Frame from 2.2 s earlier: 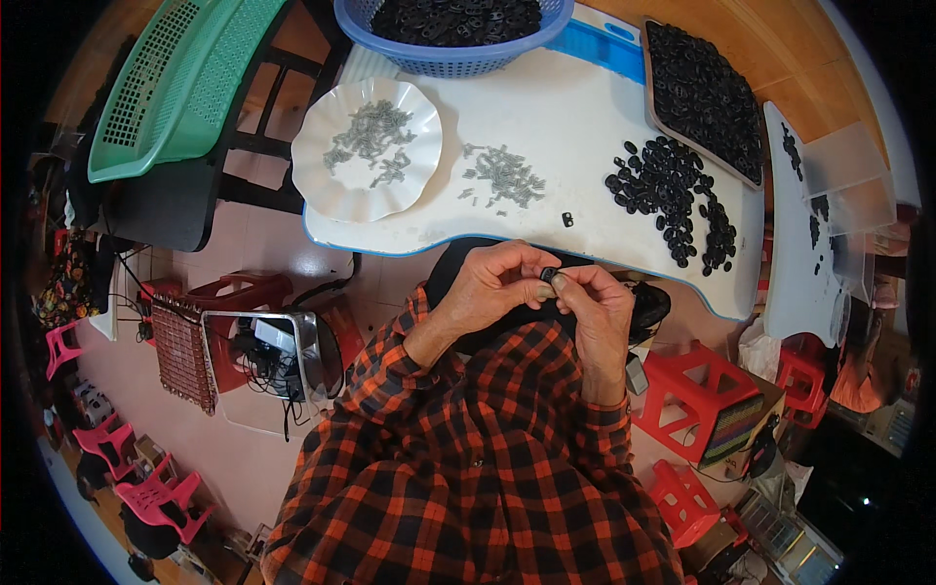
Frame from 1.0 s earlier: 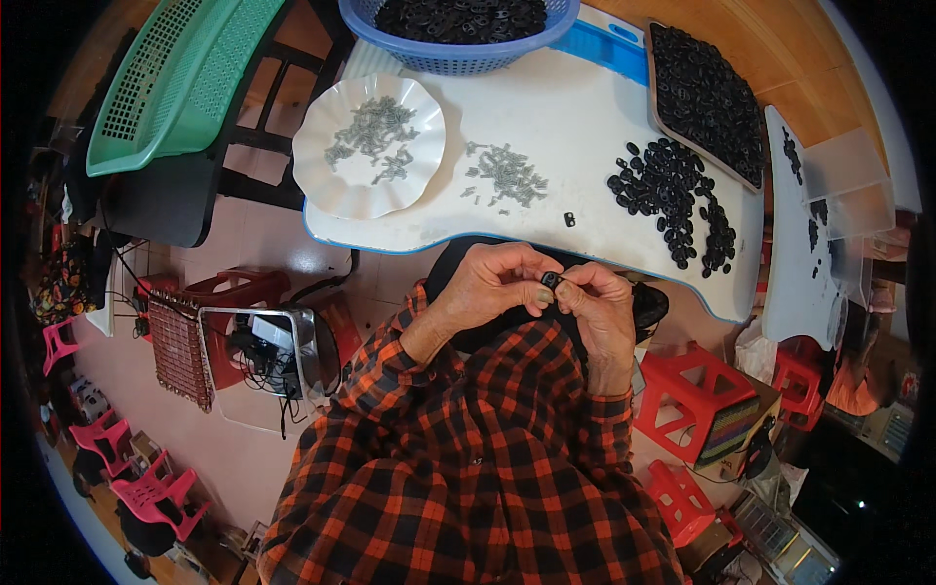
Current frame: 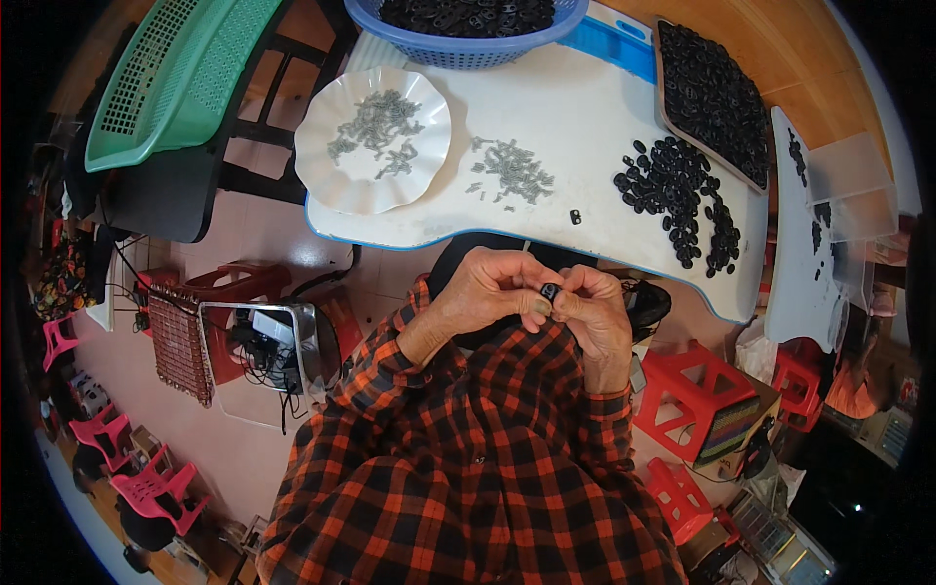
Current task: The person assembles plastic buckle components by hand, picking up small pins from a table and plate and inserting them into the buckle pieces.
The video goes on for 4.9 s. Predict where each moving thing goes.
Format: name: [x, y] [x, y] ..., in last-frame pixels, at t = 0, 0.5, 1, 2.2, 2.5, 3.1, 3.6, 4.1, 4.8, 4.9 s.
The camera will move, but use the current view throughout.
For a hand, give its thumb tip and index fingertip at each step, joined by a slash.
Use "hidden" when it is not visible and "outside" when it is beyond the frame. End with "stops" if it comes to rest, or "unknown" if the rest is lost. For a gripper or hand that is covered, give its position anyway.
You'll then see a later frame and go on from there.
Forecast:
small black buckle frame: [575, 216] [575, 216] [575, 216] [575, 216] [575, 216] [578, 215] [555, 251] [536, 255] stops
left hand: [547, 301]/[558, 285] [550, 305]/[562, 283] [547, 289]/[561, 265] [473, 83]/[467, 67] [526, 212]/[526, 198] [536, 249]/[538, 235] [538, 252]/[544, 248] [527, 249]/[533, 258] [473, 213]/[472, 204] [470, 208]/[472, 199]
right hand: [558, 295]/[562, 294] [559, 294]/[564, 293] [564, 282]/[562, 282] [560, 256]/[563, 251] [574, 227]/[582, 219] [576, 222]/[583, 217] [561, 255]/[552, 258] [543, 266]/[543, 251] stops

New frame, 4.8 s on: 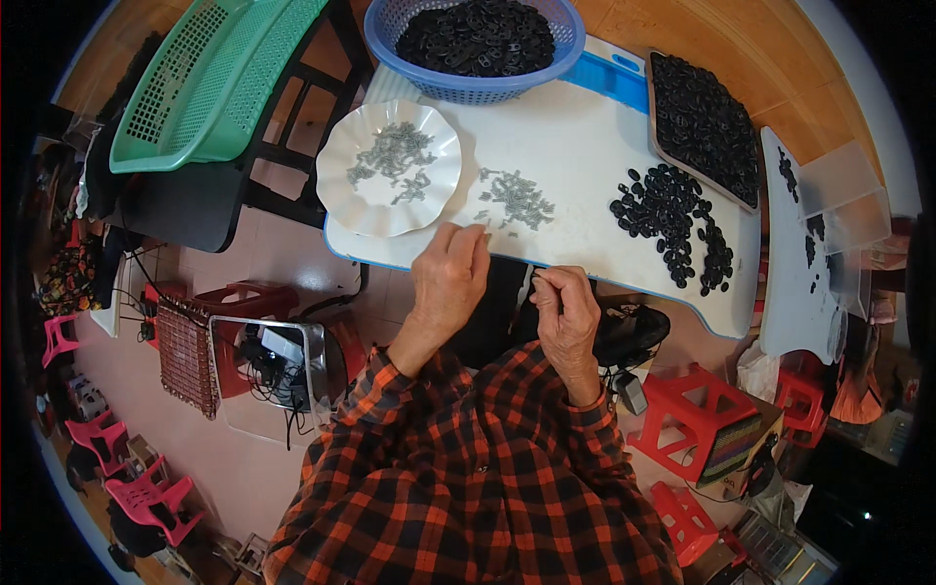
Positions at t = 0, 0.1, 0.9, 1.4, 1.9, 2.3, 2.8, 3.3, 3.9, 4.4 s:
small black buckle frame: [535, 272] [536, 272] [556, 267] [561, 268] [569, 268] [568, 269] [551, 274] stops
left hand: [481, 238]/[480, 230] [478, 234]/[480, 225] [518, 271]/[516, 262] [545, 284]/[554, 286] [548, 297]/[556, 290] [537, 277]/[546, 279] [527, 267]/[541, 274] [527, 266]/[540, 274] unknown
right hand: [541, 282]/[545, 274] [542, 281]/[546, 273] [560, 275]/[562, 270] [564, 277]/[566, 274] [572, 280]/[572, 275] [572, 280]/[571, 271] [556, 286]/[559, 274] stops

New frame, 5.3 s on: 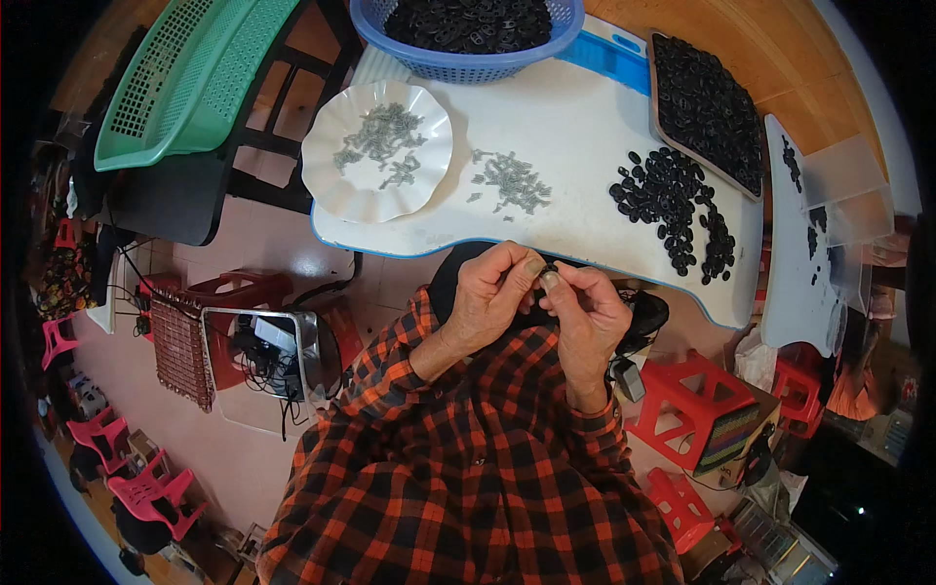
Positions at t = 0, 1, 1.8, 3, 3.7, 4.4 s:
small black buckle frame: [550, 268] [542, 272] [543, 272] [549, 270] [614, 264] [616, 267]
left hand: [533, 265]/[537, 272] [531, 262]/[528, 266] [530, 261]/[528, 267] [538, 263]/[536, 269] [584, 234]/[602, 216] [597, 224]/[620, 203]
right hand: [554, 280]/[558, 267] [547, 282]/[552, 271] [547, 283]/[551, 270] [554, 280]/[558, 269] [612, 270]/[617, 267] [614, 271]/[618, 268]

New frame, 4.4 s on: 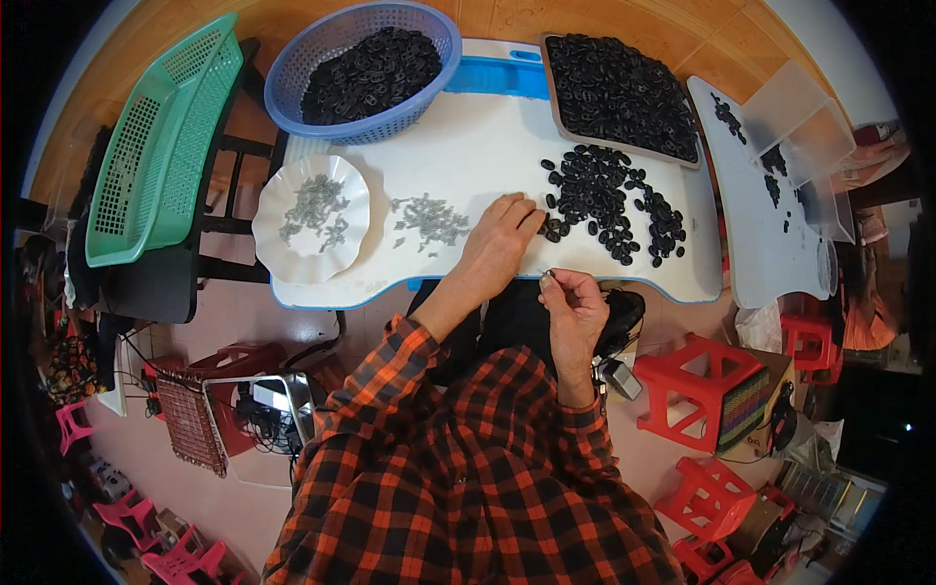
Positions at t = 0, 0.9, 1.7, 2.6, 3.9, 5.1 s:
small black buckle frame: [548, 273] [536, 272] [520, 276] [502, 280] stops
black oval buckle piece: hidden [506, 247] [503, 279] [492, 281] [481, 292] [481, 291]
left hand: [523, 237]/[540, 212] [502, 257]/[504, 242] [500, 294]/[505, 270] [479, 288]/[486, 275] [479, 302]/[485, 276] [480, 302]/[484, 279]
right hand: [548, 278]/[552, 273] [536, 277]/[542, 272] [524, 284]/[526, 274] [509, 288]/[511, 279] [500, 296]/[504, 285] [504, 288]/[507, 279]

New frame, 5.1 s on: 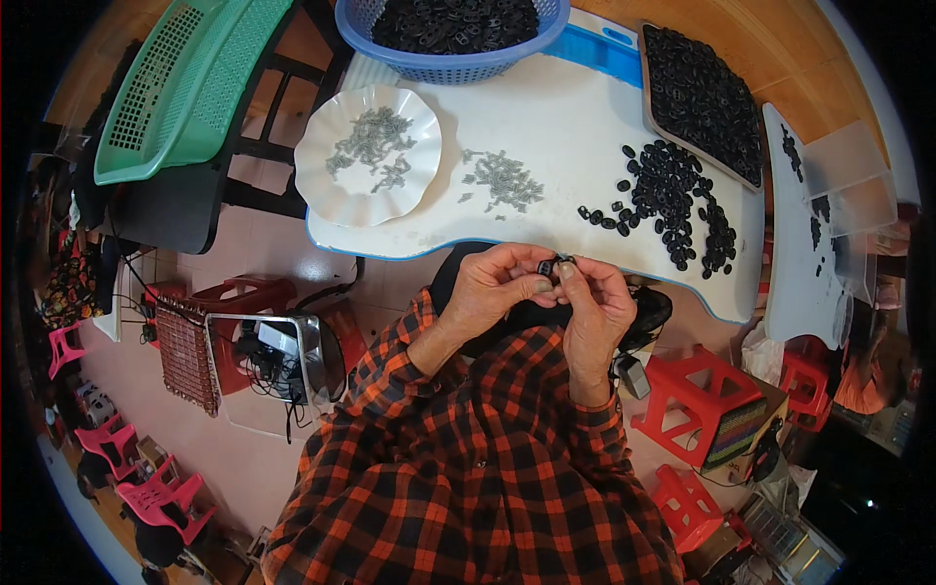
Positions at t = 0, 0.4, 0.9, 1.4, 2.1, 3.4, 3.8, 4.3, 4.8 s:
small black buckle frame: [565, 260] [555, 268] [552, 265] [548, 265] [544, 268] [540, 274] [539, 273] [535, 277] [537, 284]
black oval buckle piece: [546, 268] [536, 260] [538, 259] [538, 265] [538, 266] [535, 274] [535, 273] [532, 277] [534, 284]
left hand: [543, 279]/[550, 255] [533, 275]/[542, 247] [533, 275]/[542, 246] [536, 278]/[545, 250] [535, 281]/[545, 254] [536, 288]/[544, 262] [534, 286]/[541, 263] [530, 289]/[539, 266] [533, 294]/[542, 273]
right hand: [573, 270]/[577, 261] [562, 280]/[566, 269] [559, 279]/[563, 268] [558, 276]/[558, 267] [553, 278]/[554, 270] [553, 281]/[549, 272] [553, 279]/[548, 274] [547, 281]/[543, 277] [547, 288]/[546, 286]

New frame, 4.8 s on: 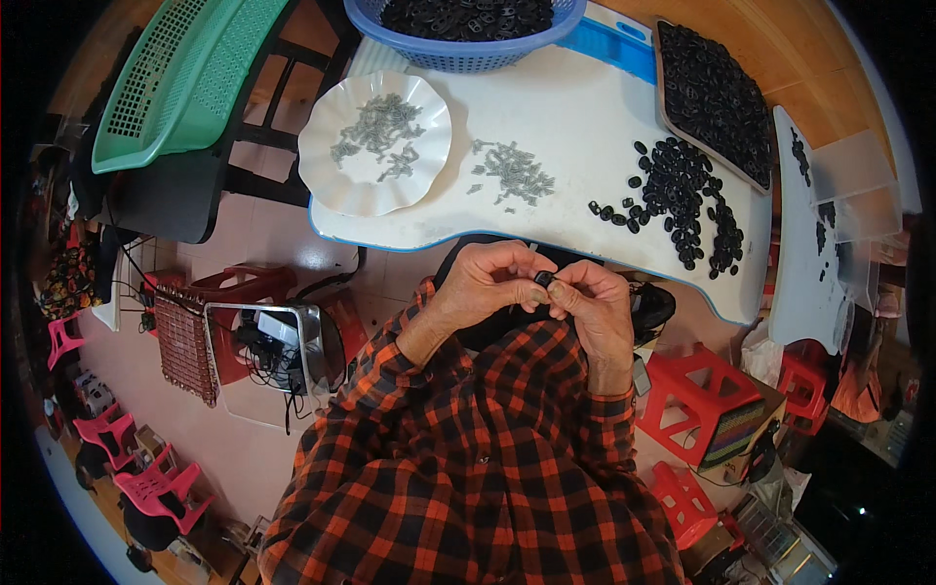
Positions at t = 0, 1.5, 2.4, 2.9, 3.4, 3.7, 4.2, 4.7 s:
small black buckle frame: [546, 279] [532, 284] [524, 277] stops
black oval buckle piece: [543, 279] [528, 283] [521, 276] stops
left hand: [542, 290]/[551, 268] [528, 298]/[538, 277] [519, 290]/[526, 264] [519, 291]/[526, 266] [516, 291]/[523, 269] [515, 290]/[523, 268] [514, 290]/[525, 265] [518, 292]/[527, 273]
right hand: [556, 283]/[555, 281] [539, 291]/[543, 286] [535, 283]/[533, 280] stops

